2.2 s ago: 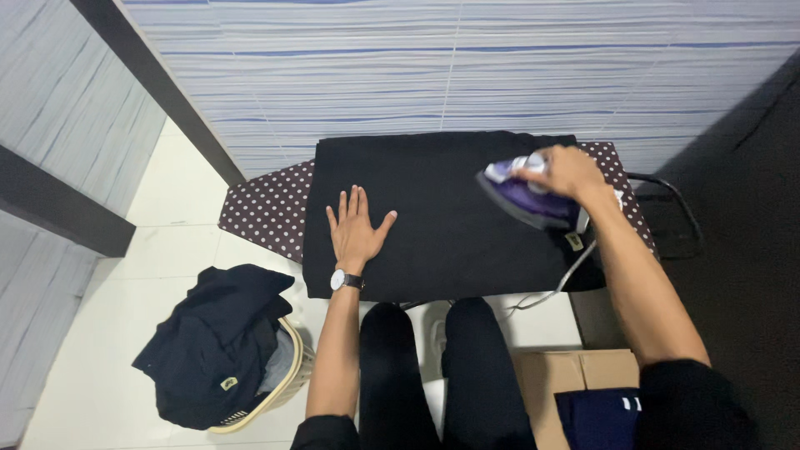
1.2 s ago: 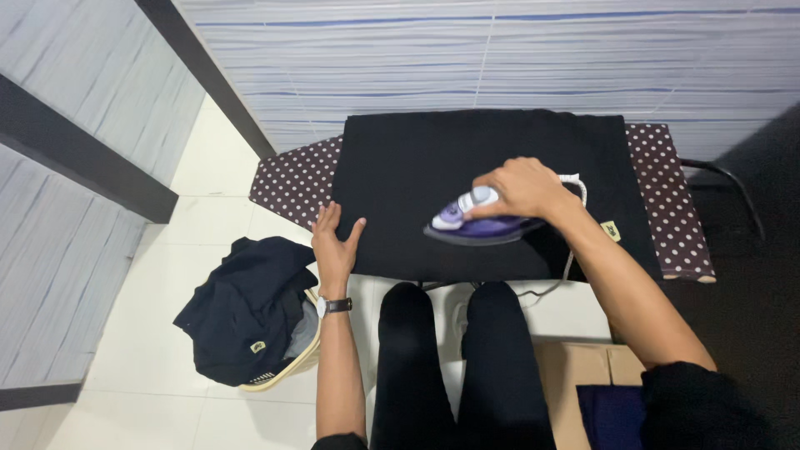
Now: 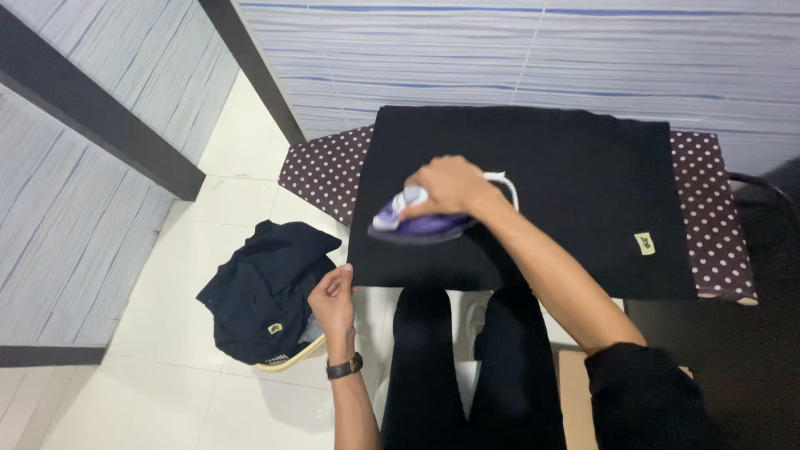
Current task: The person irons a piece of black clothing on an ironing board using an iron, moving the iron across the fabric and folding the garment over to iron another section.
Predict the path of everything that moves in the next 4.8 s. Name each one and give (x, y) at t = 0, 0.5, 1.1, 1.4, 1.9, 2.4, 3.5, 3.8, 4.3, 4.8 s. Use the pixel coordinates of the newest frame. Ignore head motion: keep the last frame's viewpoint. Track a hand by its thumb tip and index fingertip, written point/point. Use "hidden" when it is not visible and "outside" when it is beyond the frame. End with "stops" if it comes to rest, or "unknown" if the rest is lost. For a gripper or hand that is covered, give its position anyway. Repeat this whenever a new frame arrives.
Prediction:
purple and white steam iron: (430, 215) (412, 207) (445, 231) (445, 243) (432, 247) (422, 249) (427, 237) (436, 234) (441, 224) (433, 227)
left hand: (351, 266)/(349, 267) (352, 269)/(348, 265) (352, 276)/(334, 267) (357, 269)/(352, 257) (345, 274)/(357, 260) (346, 274)/(364, 259) (347, 274)/(367, 267) (349, 277)/(362, 272) (348, 277)/(363, 263) (351, 275)/(367, 261)
right hand: (395, 212)/(410, 190) (373, 193)/(391, 179) (414, 239)/(424, 215) (413, 242)/(426, 221) (402, 250)/(409, 224) (392, 252)/(414, 226) (396, 231)/(420, 218) (408, 236)/(429, 223) (411, 215)/(426, 200) (401, 223)/(418, 207)

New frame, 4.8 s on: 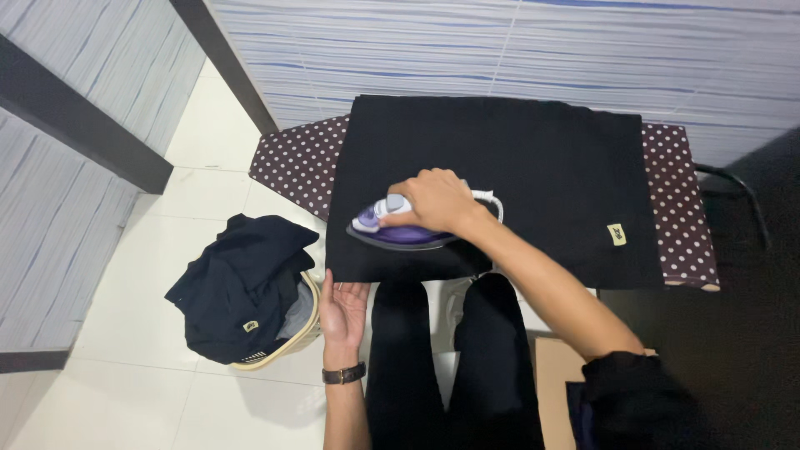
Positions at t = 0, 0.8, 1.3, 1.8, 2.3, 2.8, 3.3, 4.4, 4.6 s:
purple and white steam iron: (410, 221) (493, 209) (550, 228) (527, 242) (515, 235) (484, 241) (467, 184) (499, 220) (505, 258)
left hand: (327, 271)/(344, 257) (322, 273)/(337, 260) (318, 269)/(332, 257) (352, 263)/(349, 243) (370, 275)/(361, 266) (370, 273)/(361, 262) (370, 275)/(361, 265) (366, 277)/(355, 261) (361, 276)/(353, 261)
right hand: (377, 218)/(395, 201) (461, 192)/(485, 182) (529, 228)/(546, 214) (506, 251)/(516, 226) (494, 245)/(502, 221) (457, 243)/(468, 220) (434, 164)/(456, 154) (470, 211)/(490, 196) (481, 263)/(495, 241)

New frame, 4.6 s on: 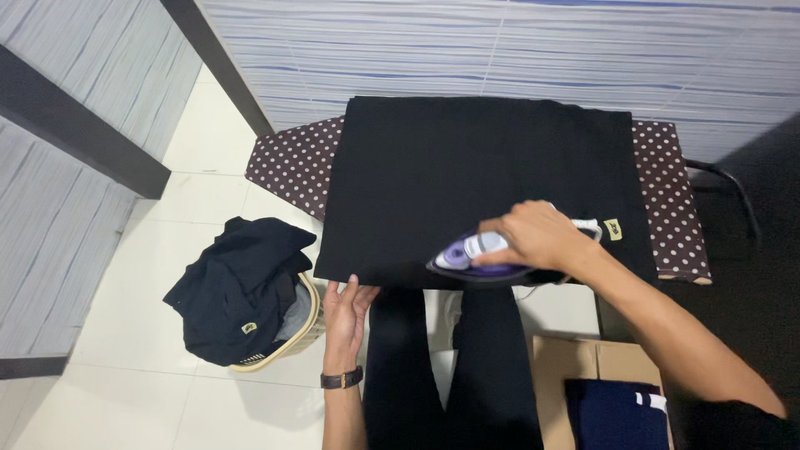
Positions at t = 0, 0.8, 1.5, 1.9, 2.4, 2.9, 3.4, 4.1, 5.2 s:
purple and white steam iron: (496, 254) (469, 253) (496, 212) (515, 213) (432, 219) (415, 213) (404, 218) (458, 214) (586, 225)
left hand: (355, 274)/(348, 260) (354, 275)/(353, 265) (353, 275)/(349, 263) (342, 271)/(342, 259) (323, 277)/(340, 257) (320, 275)/(334, 255) (319, 276)/(333, 256) (324, 273)/(336, 256) (361, 200)/(330, 183)
right hand: (472, 259)/(487, 238) (448, 271)/(457, 245) (466, 201)/(487, 187) (492, 201)/(513, 183) (402, 212)/(422, 194) (378, 202)/(398, 182) (368, 216)/(384, 196) (427, 204)/(445, 188) (568, 216)/(584, 202)

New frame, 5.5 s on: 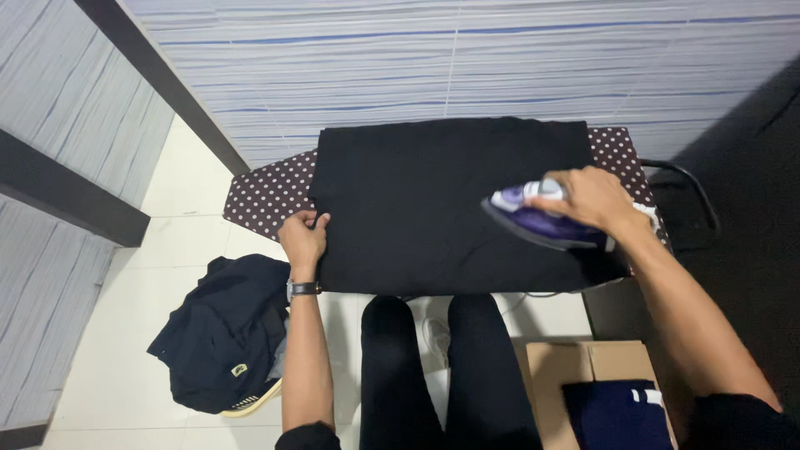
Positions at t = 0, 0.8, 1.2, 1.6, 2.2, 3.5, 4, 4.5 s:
purple and white steam iron: (550, 217) (533, 211) (527, 214) (520, 209) (510, 223) (489, 213) (512, 177) (498, 166)
left hand: (326, 216)/(316, 216) (332, 190)/(317, 194) (326, 188)/(319, 193) (324, 188)/(317, 192) stops
right hand: (531, 196)/(549, 188) (512, 205)/(527, 193) (504, 213)/(519, 201) (497, 197)/(514, 186) (484, 226)/(494, 205) (464, 202)/(492, 194) (490, 160)/(511, 152) (473, 148)/(491, 137)

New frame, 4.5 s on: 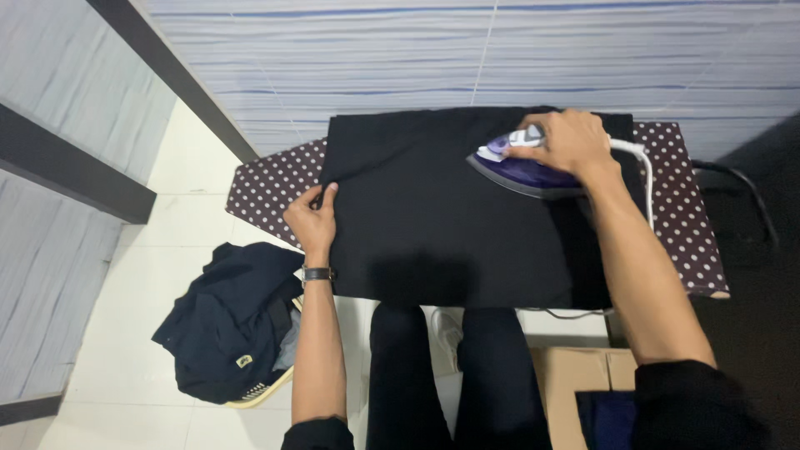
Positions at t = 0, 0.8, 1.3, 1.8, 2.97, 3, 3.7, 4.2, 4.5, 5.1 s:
purple and white steam iron: (531, 166) (495, 150) (456, 150) (440, 141) (450, 187) (457, 186) (527, 218) (576, 172) (563, 148) (515, 143)
right hand: (505, 145)/(525, 132) (461, 127)/(484, 114) (424, 136)/(443, 115) (405, 120)/(426, 105) (418, 184)/(431, 162) (424, 186)/(436, 164) (491, 201)/(516, 185) (546, 146)/(579, 140) (540, 117)/(572, 119) (483, 115)/(517, 113)

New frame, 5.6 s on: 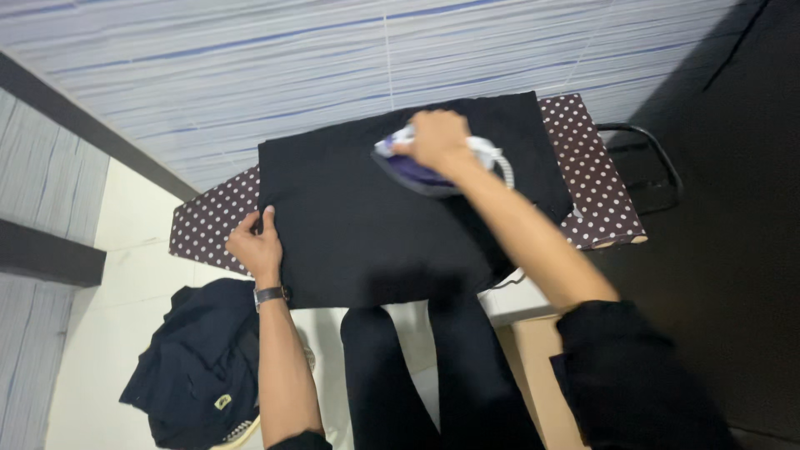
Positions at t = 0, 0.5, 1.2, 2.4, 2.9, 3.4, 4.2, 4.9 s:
purple and white steam iron: (429, 162) (525, 206) (639, 189) (680, 168) (668, 167) (677, 157) (659, 168) (683, 166)
left hand: (270, 209)/(263, 214) (275, 207)/(269, 212) (303, 210)/(267, 196) (508, 224)/(490, 190) (507, 225)/(488, 193) (505, 223)/(491, 189) (505, 222)/(489, 189) (445, 226)/(417, 198)
right hand: (391, 150)/(416, 132) (496, 203)/(515, 184) (616, 157)/(643, 151) (657, 134)/(678, 146) (648, 131)/(668, 135) (666, 121)/(682, 129) (637, 135)/(676, 118) (526, 155)/(552, 118)

